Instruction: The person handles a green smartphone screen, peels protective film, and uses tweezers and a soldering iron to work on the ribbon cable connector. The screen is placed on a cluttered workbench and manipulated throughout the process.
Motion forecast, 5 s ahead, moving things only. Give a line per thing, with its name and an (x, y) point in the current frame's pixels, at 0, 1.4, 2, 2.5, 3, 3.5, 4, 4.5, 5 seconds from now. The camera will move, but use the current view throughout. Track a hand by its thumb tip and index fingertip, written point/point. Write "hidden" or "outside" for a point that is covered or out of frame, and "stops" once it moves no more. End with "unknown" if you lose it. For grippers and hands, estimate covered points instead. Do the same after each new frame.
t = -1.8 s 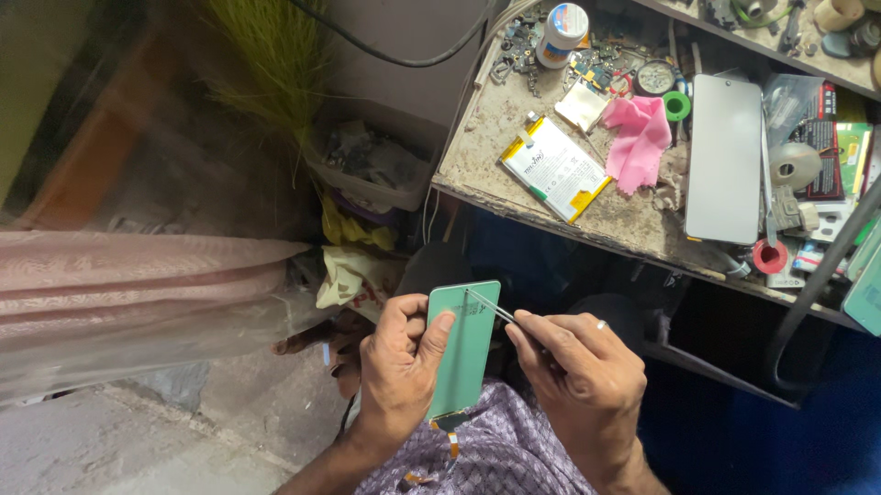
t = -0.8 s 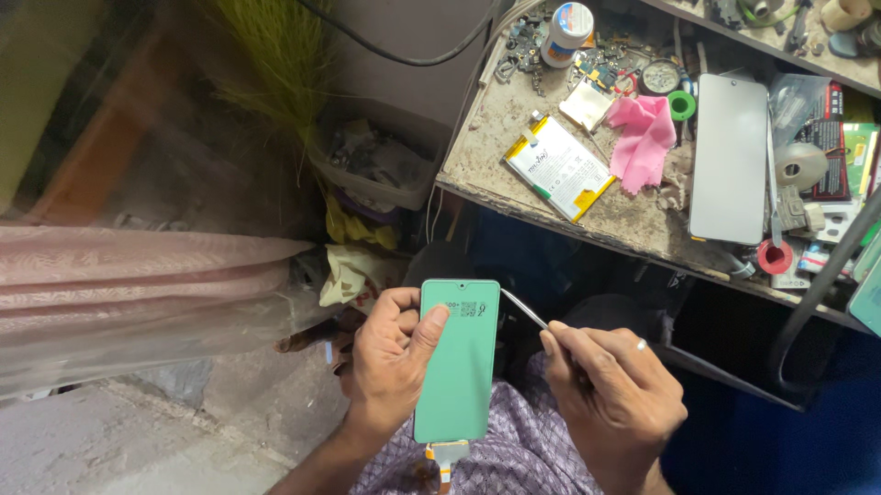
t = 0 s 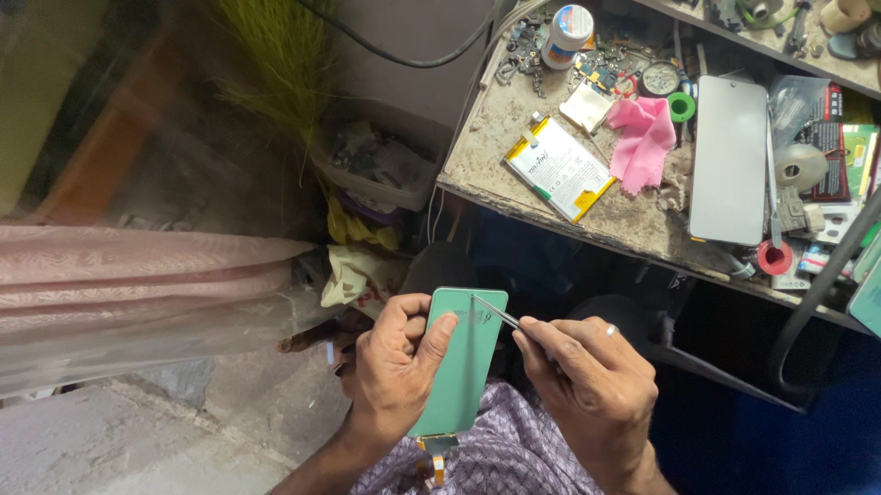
green phone screen with orange ribbon cable: (460, 362) (459, 367) (457, 366) (456, 366) (445, 370) (444, 362) (462, 364) (468, 344) (480, 362)
metal tweezers: (511, 320) (521, 330) (518, 329) (520, 330) (578, 316) (657, 222) (581, 157) (590, 170) (590, 170)
left hand: (450, 320)/(445, 306) (450, 325)/(444, 312) (450, 327)/(445, 312) (450, 327)/(442, 312) (433, 314)/(434, 302) (440, 310)/(431, 295) (444, 322)/(432, 303) (450, 292)/(449, 282) (443, 275)/(457, 288)
right hand: (517, 333)/(529, 317) (531, 343)/(543, 325) (523, 347)/(537, 323) (529, 346)/(541, 323) (587, 327)/(603, 309) (664, 253)/(673, 237) (597, 185)/(606, 178) (546, 269)/(522, 286) (525, 311)/(511, 317)

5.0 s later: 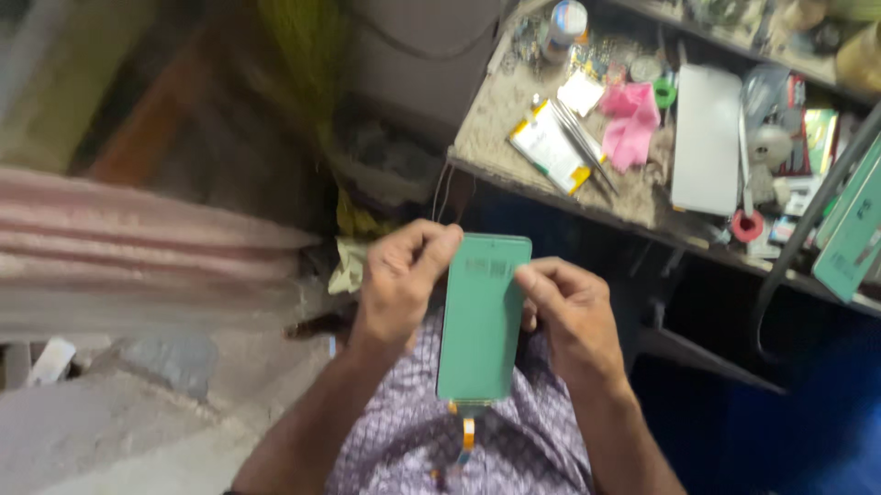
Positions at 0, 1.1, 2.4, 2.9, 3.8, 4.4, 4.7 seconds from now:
green phone screen with orange ribbon cable: (483, 316) (490, 247) (515, 243) (507, 249) (504, 244) (539, 225) (561, 245)
left hand: (452, 234)/(463, 249) (471, 278)/(467, 305) (410, 217)/(415, 209) (488, 291)/(486, 294) (494, 310)/(484, 285) (496, 312)/(502, 293) (488, 281)/(493, 277)
right hand: (524, 272)/(511, 280) (505, 321)/(501, 286) (530, 296)/(520, 277) (516, 320)/(511, 283) (517, 305)/(508, 293) (540, 284)/(532, 272) (519, 296)/(516, 275)

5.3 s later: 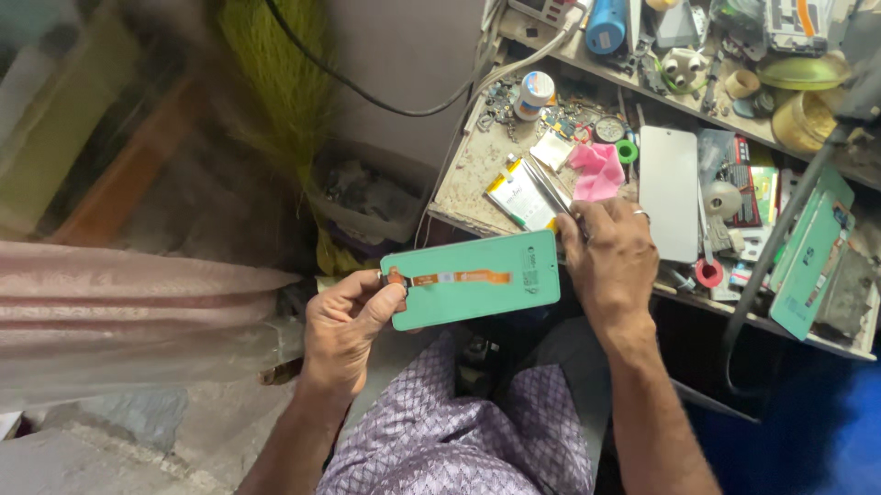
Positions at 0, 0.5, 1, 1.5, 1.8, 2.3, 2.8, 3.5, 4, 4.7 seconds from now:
green phone screen with orange ribbon cable: (472, 281) (519, 200) (429, 184) (509, 183) (525, 194) (536, 194) (536, 191) (536, 190) (534, 181) (537, 193)
metal tweezers: (553, 195) (595, 173) (599, 164) stops
white and yellow phone battery: (527, 198) (527, 198) (539, 179) (537, 221) hidden hidden hidden hidden hidden hidden
left hand: (394, 294)/(402, 279) (461, 204)/(469, 197) (360, 188)/(364, 177) (445, 177)/(454, 174) (475, 183)/(474, 171) (484, 193)/(460, 166) (468, 201)/(468, 172) (472, 200)/(476, 171) (470, 198)/(474, 172) (465, 203)/(475, 172)
right hand: (568, 218)/(578, 207) (607, 204)/(619, 192) (534, 228)/(542, 203) (589, 228)/(615, 189) (565, 229)/(582, 197) (519, 234)/(530, 189) (520, 237)/(533, 196) (524, 238)/(534, 197) unknown

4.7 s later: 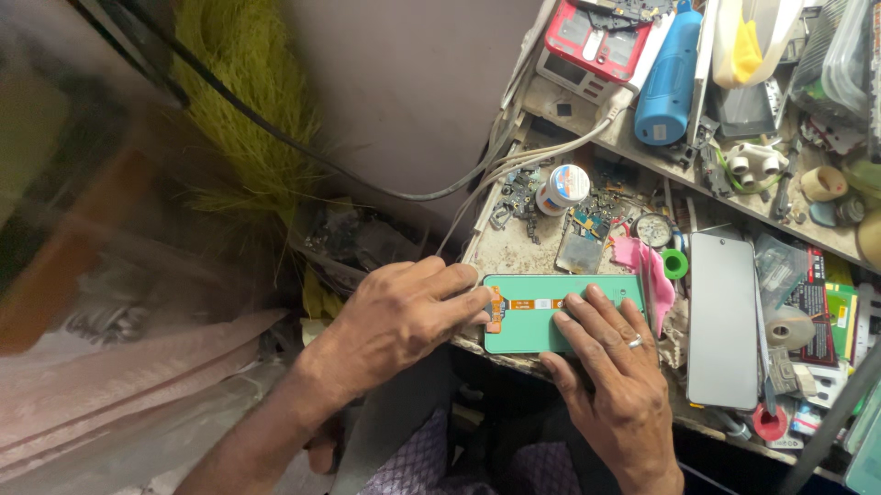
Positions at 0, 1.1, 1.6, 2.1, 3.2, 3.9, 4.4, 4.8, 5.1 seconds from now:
green phone screen with orange ribbon cable: (564, 313) (568, 281) (564, 271) (572, 314) stops
blue-handled soldering iron: hidden hidden hidden hidden (574, 378) (567, 381) (559, 379) stops
left hand: (477, 326)/(490, 292) (500, 285)/(508, 268) (504, 283)/(505, 276) (495, 312)/(501, 291) (464, 319)/(493, 291) (461, 318)/(495, 291) (463, 315)/(494, 291) stops

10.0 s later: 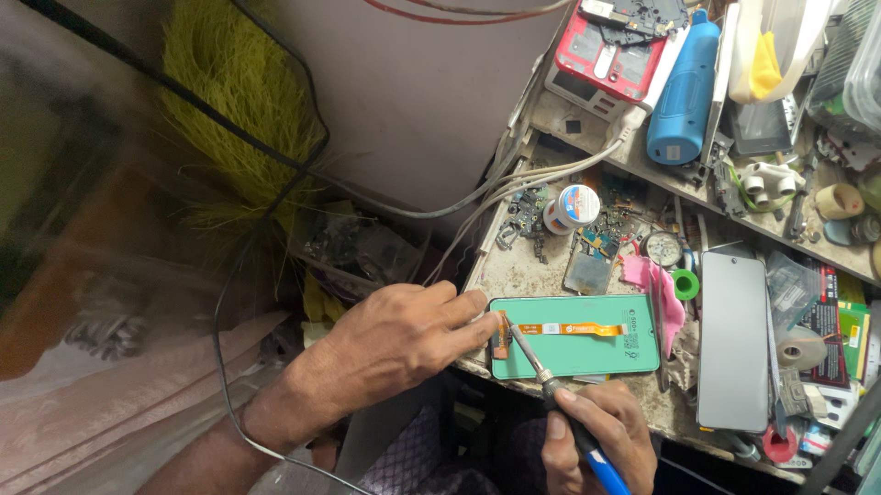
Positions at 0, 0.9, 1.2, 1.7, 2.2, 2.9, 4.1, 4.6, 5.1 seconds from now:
green phone screen with orange ribbon cable: (574, 336) (573, 336) (574, 336) (573, 337) (582, 352) stops
blue-handled soldering iron: (560, 401) (556, 400) (556, 398) (618, 415) (729, 402) outside outside outside outside
grey phone display panel: (732, 341) (732, 341) (732, 341) (732, 341) (732, 341) (732, 341) (834, 431) outside outside
left hand: (465, 339)/(495, 313) (464, 340)/(497, 312) (464, 341)/(497, 313) (452, 343)/(483, 314) (400, 428)/(398, 415) (655, 353)/(669, 321) (761, 486)/(767, 480) outside outside
right hand: (556, 410)/(563, 392) (556, 410)/(565, 391) (556, 406)/(565, 387) (621, 431)/(639, 406) (737, 426)/(738, 403) outside outside outside outside

